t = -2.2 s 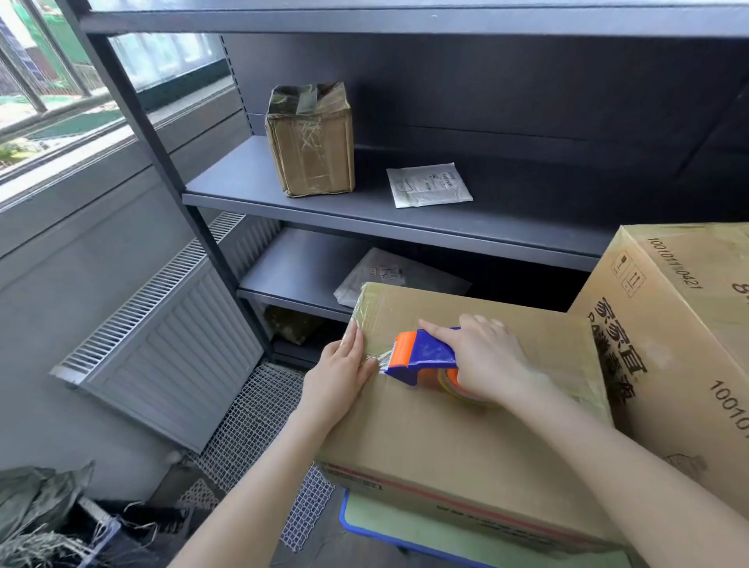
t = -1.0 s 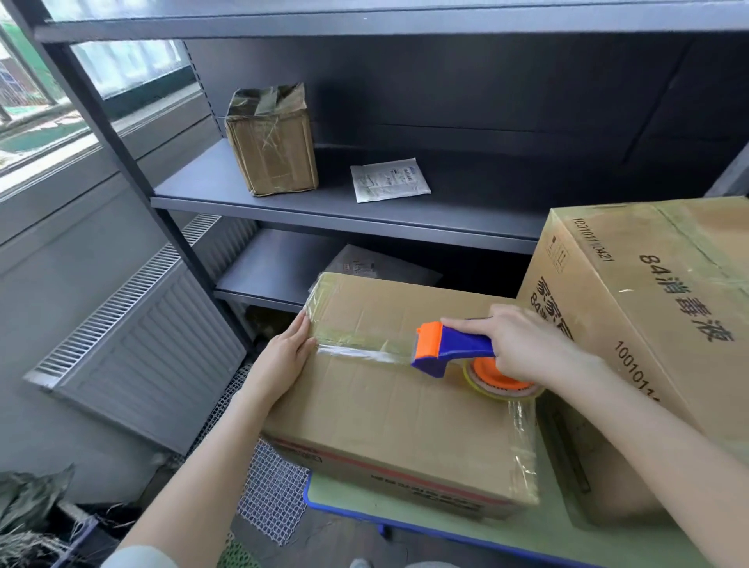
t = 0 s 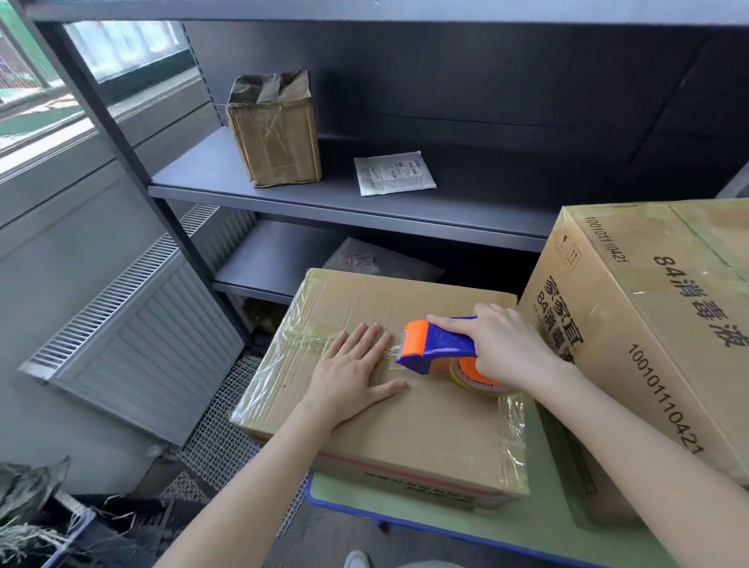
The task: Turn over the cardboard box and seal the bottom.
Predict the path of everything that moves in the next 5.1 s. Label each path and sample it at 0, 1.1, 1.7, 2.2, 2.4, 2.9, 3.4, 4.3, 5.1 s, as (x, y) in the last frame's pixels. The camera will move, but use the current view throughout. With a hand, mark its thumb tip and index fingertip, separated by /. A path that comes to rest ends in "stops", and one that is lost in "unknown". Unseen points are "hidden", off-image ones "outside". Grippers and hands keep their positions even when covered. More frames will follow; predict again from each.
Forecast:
plain taped cardboard box: (392, 375) (363, 367) (362, 362) (348, 362) (347, 364) (351, 365) (331, 359) stops
orange and blue tape dispenser: (447, 349) (509, 345) (500, 346) (494, 357) (541, 358) (547, 368) (519, 388) (543, 404) (525, 407)
left hand: (404, 377)/(390, 322) (448, 398)/(406, 330) (460, 408)/(422, 329) (430, 414)/(413, 338) (431, 415)/(413, 339) (514, 414)/(458, 341) (443, 412)/(429, 346) (447, 413)/(448, 354) (449, 409)/(446, 354)
right hand: (461, 334)/(424, 296) (516, 320)/(466, 294) (500, 329)/(461, 293) (500, 338)/(456, 306) (559, 331)/(498, 308) (548, 340)/(501, 309) (526, 364)/(478, 333) (548, 378)/(499, 349) (511, 383)/(482, 378)

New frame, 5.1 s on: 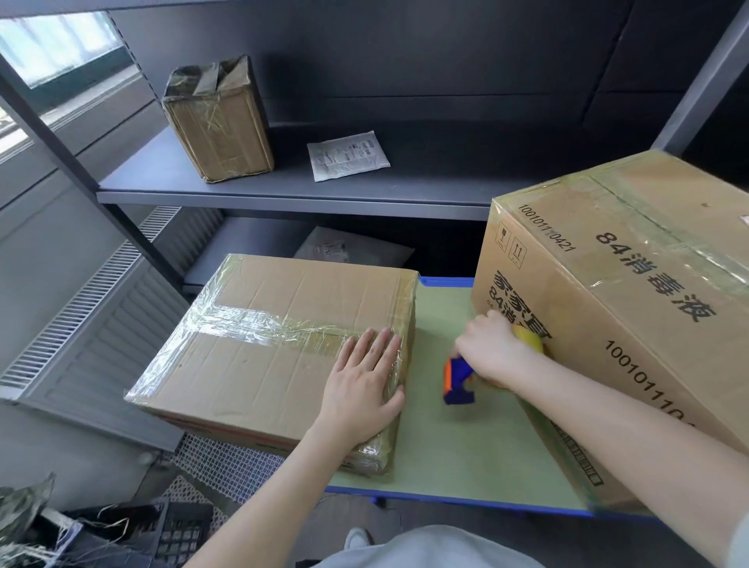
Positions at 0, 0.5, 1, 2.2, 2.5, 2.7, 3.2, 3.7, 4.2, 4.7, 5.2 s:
plain taped cardboard box: (284, 340) (284, 338) (284, 339) (284, 342) (301, 344) (337, 341) (350, 343) (357, 349) (366, 330) (381, 323) (381, 326)
orange and blue tape dispenser: (474, 369) (471, 361) (458, 308) (349, 279) (349, 279) (349, 279) (349, 279) (349, 279) (349, 279) (349, 279) (356, 213)
left hand: (403, 379)/(397, 327) (393, 349)/(377, 301) (395, 334)/(379, 303) (224, 337)/(217, 312) (243, 348)/(230, 325) (278, 369)/(262, 348) (266, 370)/(273, 338) (318, 396)/(324, 360) (370, 388)/(366, 350) (365, 290)/(348, 276) (390, 241)/(365, 214)
right hand: (464, 348)/(439, 347) (477, 350)/(437, 329) (452, 323)/(455, 262) (241, 437)/(258, 357) (297, 429)/(284, 359) (379, 404)/(342, 348) (330, 436)/(307, 379) (344, 492)/(356, 382) (414, 436)/(374, 365) (396, 387)/(388, 351) (399, 332)/(388, 313)

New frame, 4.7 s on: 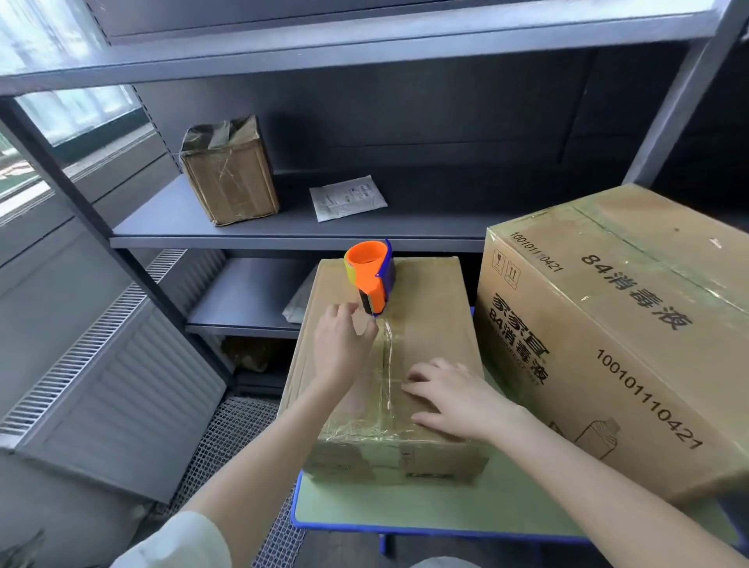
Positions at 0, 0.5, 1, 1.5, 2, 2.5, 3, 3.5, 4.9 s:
orange and blue tape dispenser: (371, 273) (367, 246) (385, 254) (357, 304) (372, 336) (368, 358) (377, 388) (299, 495) (332, 486)
left hand: (372, 319)/(354, 307) (392, 272)/(368, 249) (384, 301)/(385, 281) (381, 330)/(388, 296) (318, 307)/(335, 299) (334, 348)/(342, 354) (315, 367)/(325, 384) (250, 388)/(261, 407) (246, 409)/(250, 429)
right hand: (406, 411)/(397, 377) (406, 358)/(394, 340) (406, 314)/(401, 271) (405, 323)/(396, 288) (417, 349)/(409, 309) (401, 364)/(397, 323) (374, 381)/(365, 320) (355, 404)/(325, 349) (423, 392)/(370, 365)

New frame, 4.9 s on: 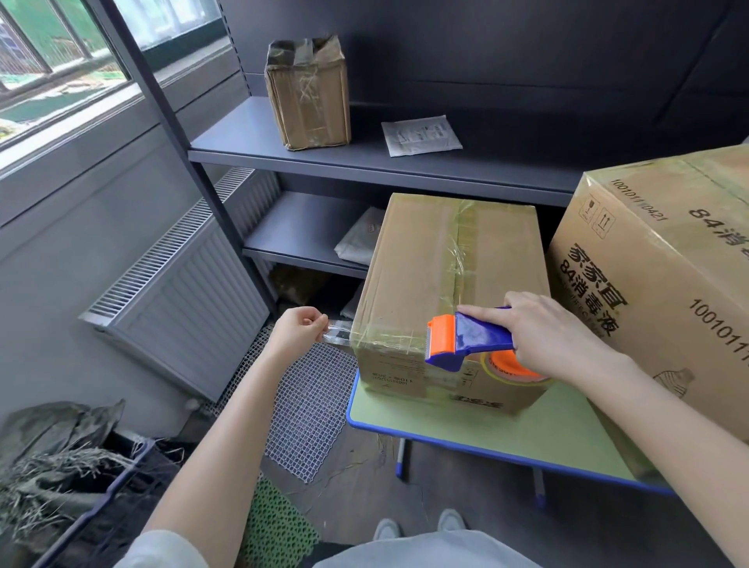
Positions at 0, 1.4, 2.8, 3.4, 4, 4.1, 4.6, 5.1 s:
plain taped cardboard box: (451, 287) (451, 287) (451, 287) (438, 277) (446, 274) (446, 274) (431, 268) (414, 264)
orange and blue tape dispenser: (480, 342) (483, 346) (458, 337) (520, 339) (566, 341) (566, 341) (535, 337) (579, 344)
left hand: (325, 315)/(327, 333) (354, 343)/(344, 357) (385, 346)/(385, 321) (381, 329)/(379, 314) (447, 363)/(427, 317) (472, 369)/(457, 323) (459, 346)/(442, 315) (439, 341)/(425, 310)
right hand: (502, 318)/(455, 286) (498, 317)/(455, 289) (471, 312)/(426, 285) (544, 315)/(497, 299) (577, 319)/(533, 290) (579, 320)/(534, 288) (555, 316)/(507, 287) (603, 321)/(552, 289)

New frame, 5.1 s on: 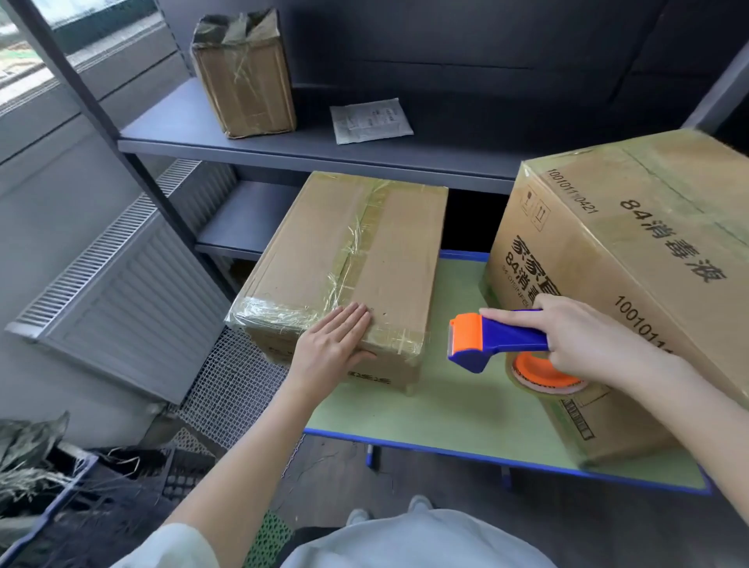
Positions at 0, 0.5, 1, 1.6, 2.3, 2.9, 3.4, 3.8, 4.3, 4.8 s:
plain taped cardboard box: (349, 263) (352, 263) (353, 262) (353, 263) (352, 258) (378, 260) stops
orange and blue tape dispenser: (510, 344) (498, 353) (499, 377) (483, 284) (382, 279) (435, 273) stops
left hand: (374, 345)/(362, 312) (422, 373)/(425, 329) (419, 367)/(426, 331) (428, 353)/(431, 338) (326, 355)/(334, 325) (360, 359)/(368, 328) (274, 326)/(272, 327) (283, 333)/(281, 347) (279, 336)/(265, 343) (286, 332)/(269, 340)
right hand: (533, 320)/(479, 290) (509, 335)/(468, 301) (500, 346)/(455, 338) (492, 285)/(506, 241) (375, 297)/(380, 248) (408, 320)/(383, 287) (363, 331)/(329, 320) (293, 335)/(275, 316) (293, 338)/(274, 315) (306, 334)/(278, 308)

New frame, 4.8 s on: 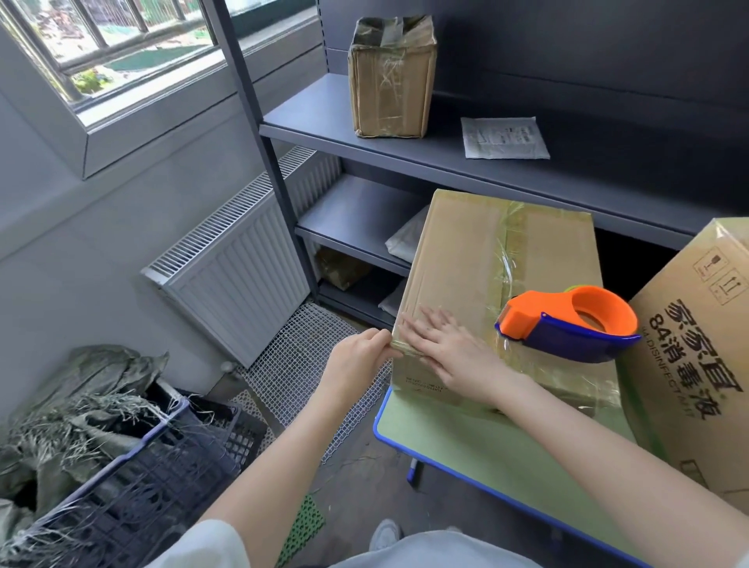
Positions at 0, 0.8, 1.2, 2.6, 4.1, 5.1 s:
plain taped cardboard box: (506, 290) (506, 290) (506, 290) (506, 290) (505, 293) (504, 323)
left hand: (400, 345)/(380, 347) (459, 370)/(467, 340) (490, 382)/(513, 359) (609, 428)/(604, 388) (419, 322)/(427, 293) (422, 369)/(453, 334)
right hand: (418, 351)/(396, 318) (521, 377)/(480, 341) (544, 388)/(517, 351) (606, 397)/(602, 366) (538, 357)/(535, 354) (433, 402)/(490, 353)

